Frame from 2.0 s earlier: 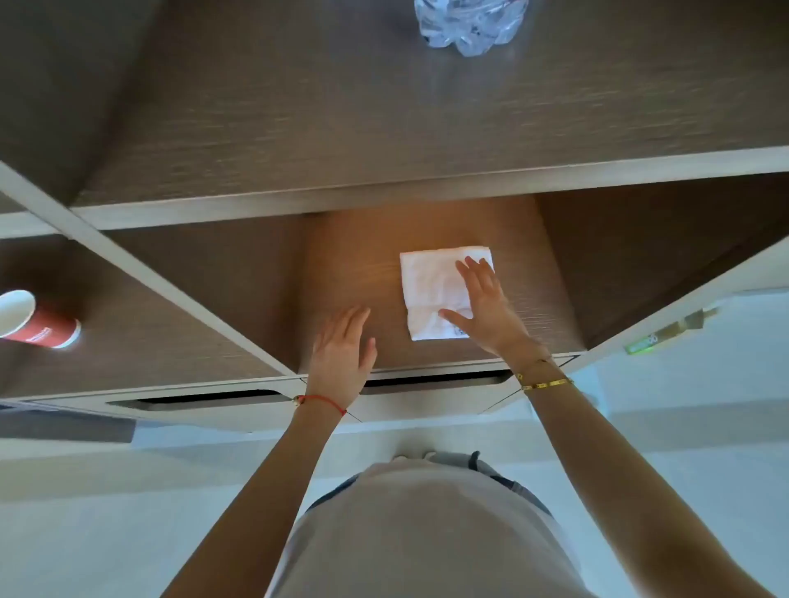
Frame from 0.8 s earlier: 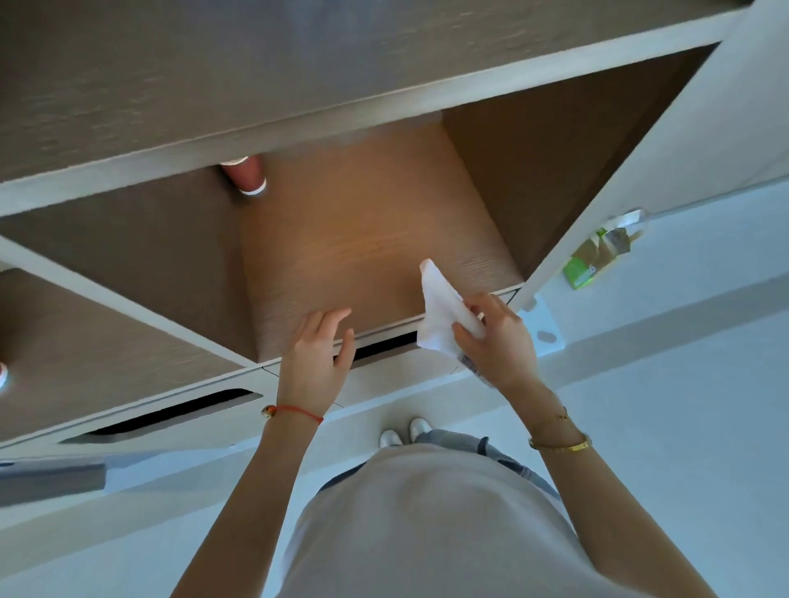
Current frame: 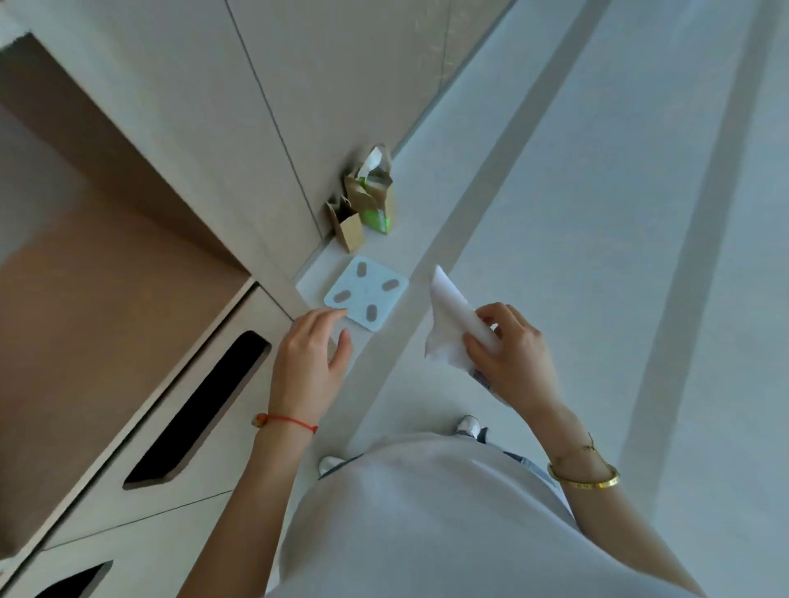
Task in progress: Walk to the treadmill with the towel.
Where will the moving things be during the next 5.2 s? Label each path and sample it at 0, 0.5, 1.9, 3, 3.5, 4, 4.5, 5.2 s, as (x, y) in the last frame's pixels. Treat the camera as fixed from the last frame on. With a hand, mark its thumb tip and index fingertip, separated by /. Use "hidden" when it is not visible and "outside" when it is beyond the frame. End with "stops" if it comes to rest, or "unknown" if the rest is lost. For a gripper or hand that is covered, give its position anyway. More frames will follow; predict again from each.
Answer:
white towel: (459, 325) (703, 323) outside outside outside outside outside outside
left hand: (343, 334)/(342, 315) (570, 274)/(575, 258) outside outside outside outside outside outside
right hand: (474, 336)/(479, 323) (713, 341)/(727, 332) outside outside outside outside outside outside

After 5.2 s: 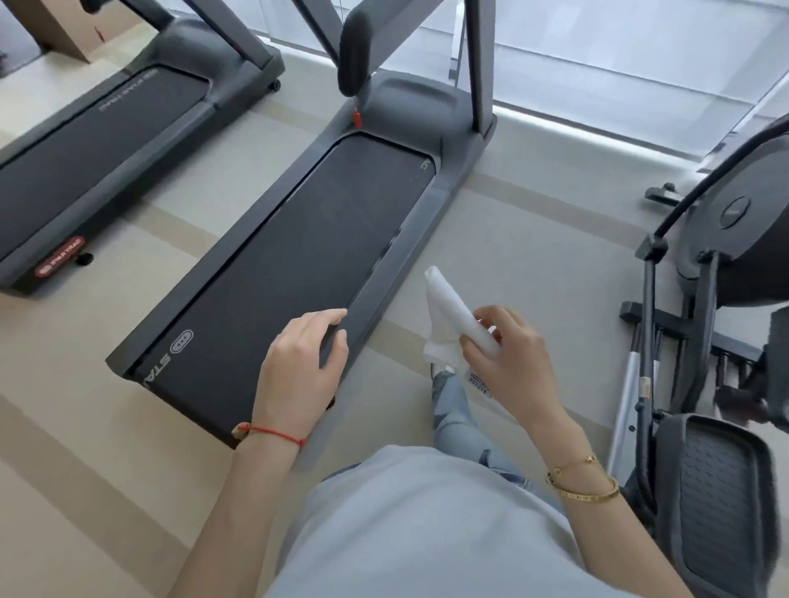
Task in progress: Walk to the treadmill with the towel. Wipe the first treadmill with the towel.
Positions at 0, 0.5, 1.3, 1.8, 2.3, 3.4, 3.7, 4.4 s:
white towel: (456, 324) (457, 129) outside (368, 10) (386, 6) (378, 18) (385, 9) (360, 25)
left hand: (336, 334)/(342, 317) (376, 149)/(373, 138) (338, 33)/(331, 26) (340, 31)/(344, 37) (350, 17)/(356, 26) (342, 38)/(336, 46) (344, 40)/(335, 45) (348, 50)/(342, 43)
right hand: (469, 338)/(474, 327) (473, 137)/(473, 125) outside outside outside outside/(368, 14) outside/(363, 10) (362, 7)/(352, 21)

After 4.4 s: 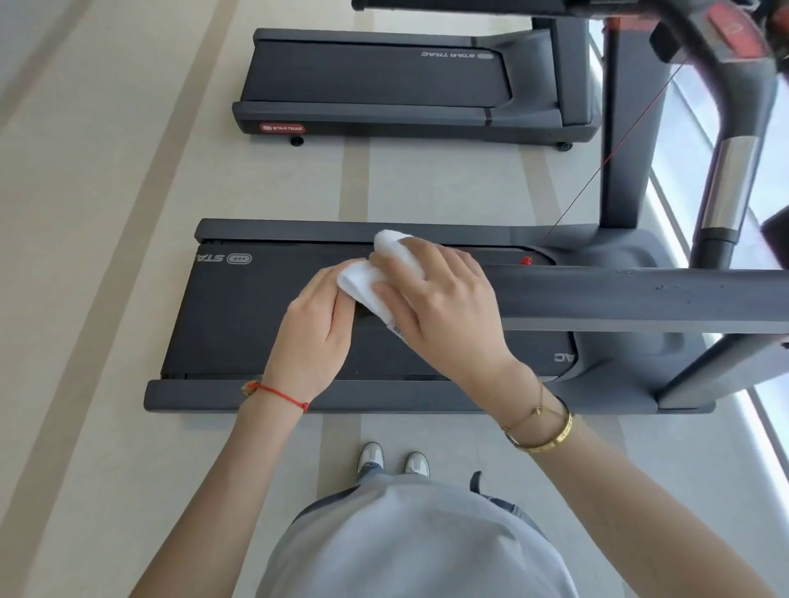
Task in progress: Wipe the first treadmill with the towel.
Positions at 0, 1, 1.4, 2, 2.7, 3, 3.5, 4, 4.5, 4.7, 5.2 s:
white towel: (376, 277) (445, 284) (448, 287) (512, 287) (499, 280) (510, 281) (493, 281) (675, 291) (671, 294) (622, 294) (652, 291)
left hand: (344, 283)/(367, 264) (378, 269)/(392, 254) (400, 263)/(410, 271) (403, 262)/(417, 258) (404, 263)/(418, 258) (404, 264)/(418, 259) (419, 266)/(427, 261) (573, 268)/(566, 268) (569, 257)/(560, 271) (564, 254)/(551, 280) (573, 258)/(559, 270)
right hand: (388, 268)/(389, 259) (462, 278)/(457, 252) (470, 259)/(459, 258) (534, 259)/(520, 256) (520, 244)/(525, 269) (531, 275)/(523, 251) (516, 266)/(506, 249) (713, 264)/(687, 252) (701, 267)/(670, 260) (624, 248)/(616, 266) (676, 251)/(654, 258)

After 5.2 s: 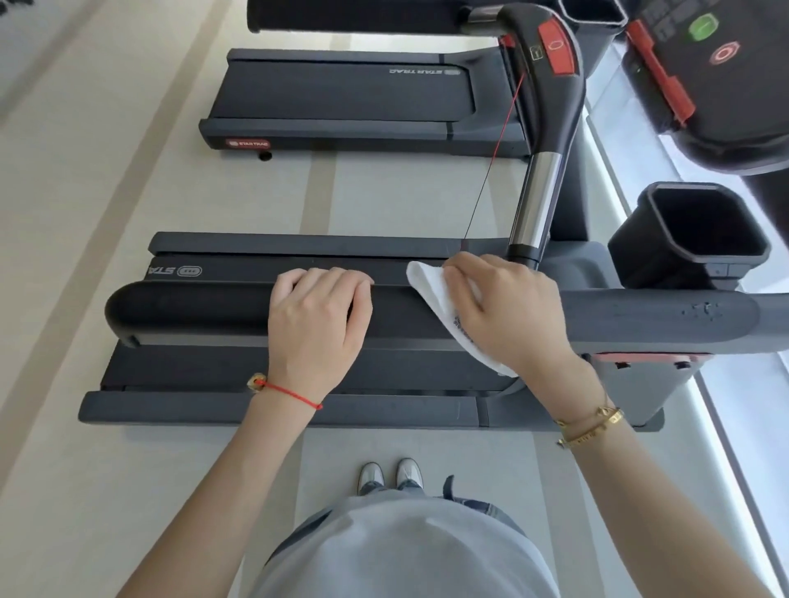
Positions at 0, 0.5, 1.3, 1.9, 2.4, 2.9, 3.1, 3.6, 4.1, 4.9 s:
white towel: (446, 308) (455, 302) (465, 310) (441, 311) (447, 316) (471, 312) (417, 303) (436, 300) (544, 306) (654, 321)
left hand: (352, 275)/(361, 286) (356, 278)/(367, 282) (351, 276)/(366, 280) (355, 276)/(366, 280) (354, 278)/(365, 280) (357, 277)/(368, 281) (356, 278)/(366, 282) (360, 279)/(368, 290) (508, 279)/(505, 290) (576, 274)/(550, 300)
right hand: (460, 267)/(453, 274) (480, 285)/(472, 268) (471, 309)/(482, 267) (457, 273)/(450, 274) (446, 281)/(444, 272) (483, 286)/(481, 265) (431, 289)/(433, 270) (448, 296)/(452, 271) (560, 302)/(553, 273) (665, 284)/(637, 278)

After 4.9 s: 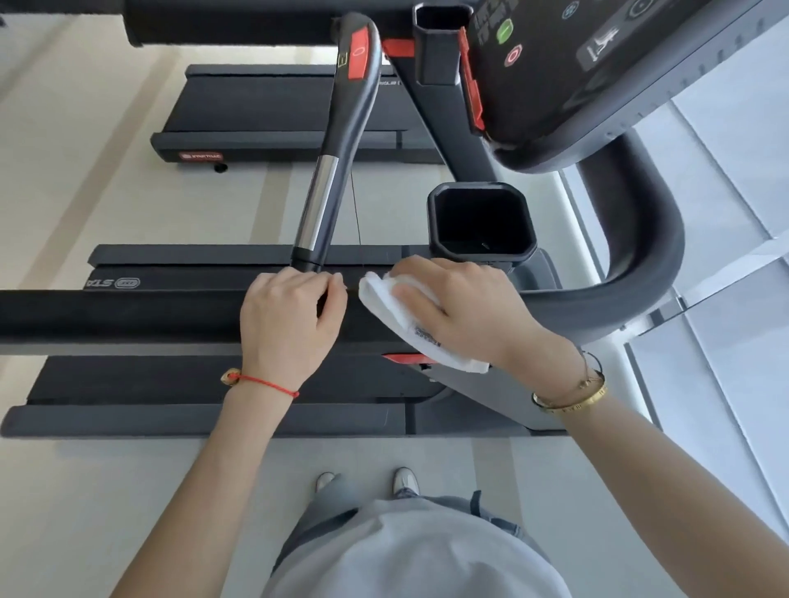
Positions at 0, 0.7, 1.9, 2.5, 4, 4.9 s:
white towel: (403, 318) (415, 315) (377, 323) (357, 317) (562, 259) (464, 211)
left hand: (328, 272)/(327, 300) (300, 279)/(314, 293) (277, 279)/(286, 291) (269, 280)/(280, 296) (412, 229)/(414, 222) (437, 221)/(429, 201)
right hand: (400, 280)/(396, 275) (416, 318)/(414, 280) (370, 272)/(371, 268) (347, 268)/(348, 264) (583, 222)/(577, 195) (463, 198)/(436, 168)

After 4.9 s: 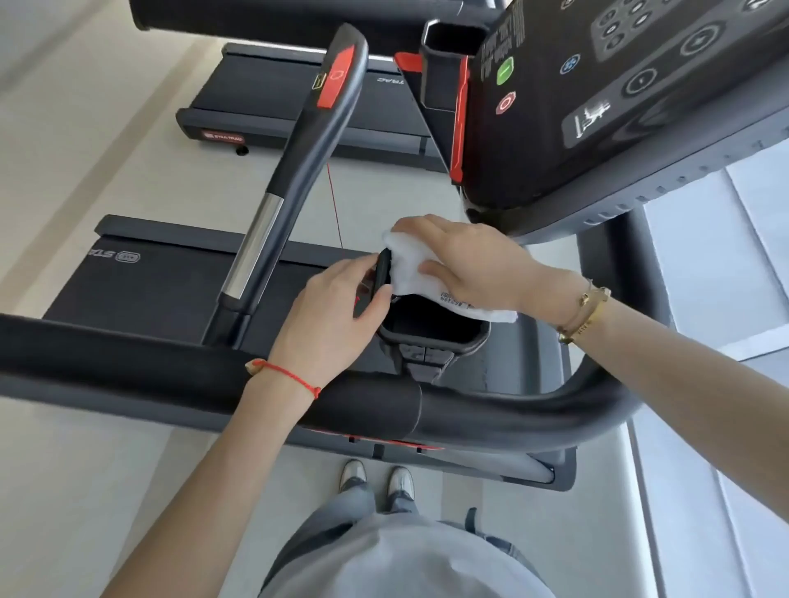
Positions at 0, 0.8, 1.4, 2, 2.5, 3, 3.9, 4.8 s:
white towel: (423, 274) (434, 280) (468, 308) (444, 288) (443, 288) (445, 288) (454, 293) (458, 297)
right hand: (424, 260)/(398, 222) (438, 269)/(428, 229) (465, 297)/(485, 265) (446, 279)/(437, 237) (447, 275)/(445, 231) (453, 283)/(449, 232) (458, 277)/(463, 242) (465, 285)/(480, 254)

